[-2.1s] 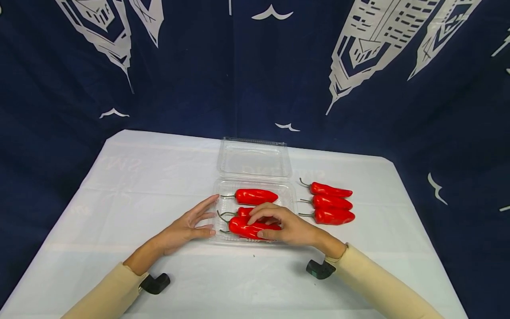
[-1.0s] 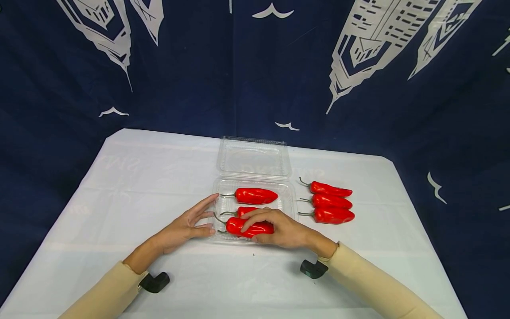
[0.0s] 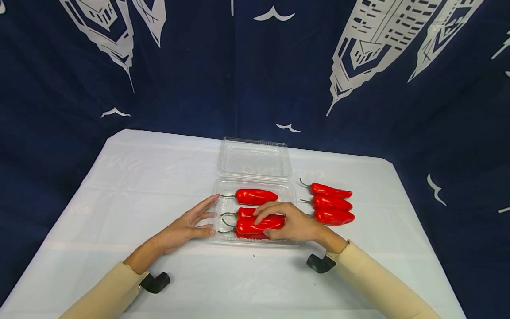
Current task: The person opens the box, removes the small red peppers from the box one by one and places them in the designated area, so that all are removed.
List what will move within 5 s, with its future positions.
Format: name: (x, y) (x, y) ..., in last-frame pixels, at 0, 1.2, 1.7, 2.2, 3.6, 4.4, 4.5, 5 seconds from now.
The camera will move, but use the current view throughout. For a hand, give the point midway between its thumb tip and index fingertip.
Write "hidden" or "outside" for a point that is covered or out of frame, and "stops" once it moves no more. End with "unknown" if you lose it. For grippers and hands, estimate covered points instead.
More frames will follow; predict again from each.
small red pepper: (259, 225) (288, 204) (316, 189) (329, 180) (329, 180) (327, 183) stops
right hand: (266, 231) (294, 207) (319, 193) (331, 180) stops

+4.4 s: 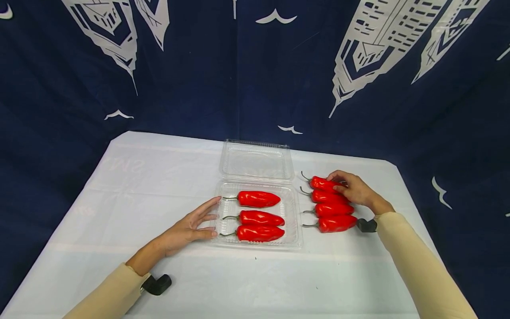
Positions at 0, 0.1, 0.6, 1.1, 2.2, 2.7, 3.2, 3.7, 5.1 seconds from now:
right hand: (336, 185) (336, 185) (338, 182) (338, 178) (298, 193) (277, 206) (265, 214) (262, 219) (262, 223)

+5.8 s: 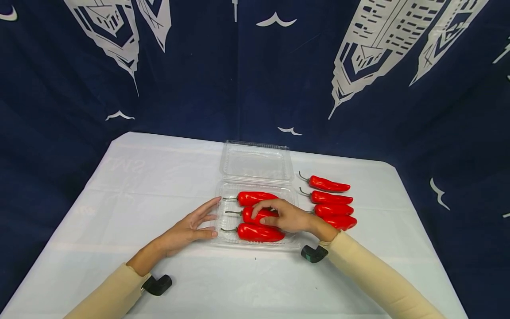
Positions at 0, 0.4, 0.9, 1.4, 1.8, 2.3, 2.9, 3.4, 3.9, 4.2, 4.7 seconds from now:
small red pepper: (261, 215) (267, 210) (284, 204) (312, 206) (334, 214) (348, 230) (347, 240) (344, 244) (343, 243) stops
right hand: (262, 221) (268, 215) (287, 208) (315, 209) (337, 213) (350, 229) (347, 243) (344, 245) (343, 245) (344, 243) (346, 241)

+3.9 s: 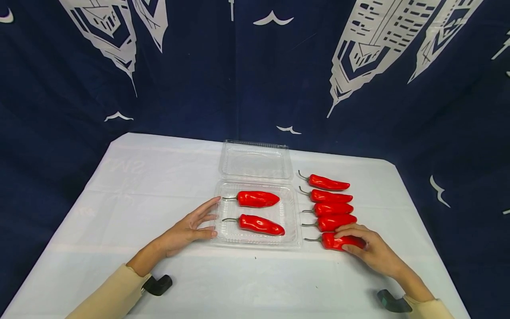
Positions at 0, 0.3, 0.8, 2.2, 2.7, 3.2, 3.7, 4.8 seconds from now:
right hand: (343, 243) (344, 241) (346, 239) (330, 222) (309, 218) (285, 222) (268, 223) (262, 229)

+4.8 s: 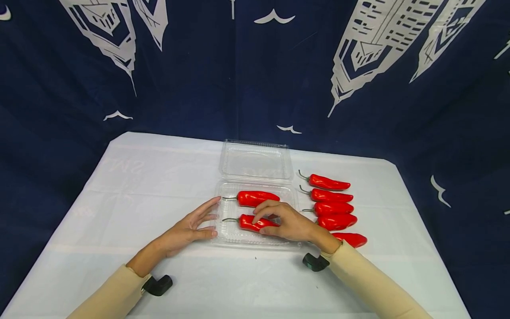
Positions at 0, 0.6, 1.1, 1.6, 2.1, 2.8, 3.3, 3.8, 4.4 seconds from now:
small red pepper: (260, 224) (260, 224) (259, 225) (260, 225) (260, 225) (264, 216) (283, 195) (306, 183) (328, 172)
right hand: (262, 229) (262, 232) (264, 233) (264, 234) (264, 232) (269, 222) (287, 199) (311, 188) (332, 176)

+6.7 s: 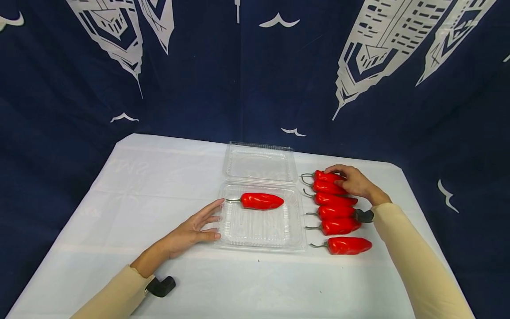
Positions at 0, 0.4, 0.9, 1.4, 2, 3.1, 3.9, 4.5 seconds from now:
small red pepper: (261, 201) (261, 201) (261, 201) (261, 201) (261, 201) (261, 201) (263, 210) (263, 213)
right hand: (337, 178) (337, 176) (336, 174) (329, 174) (307, 179) (271, 204) (265, 211) (265, 213)

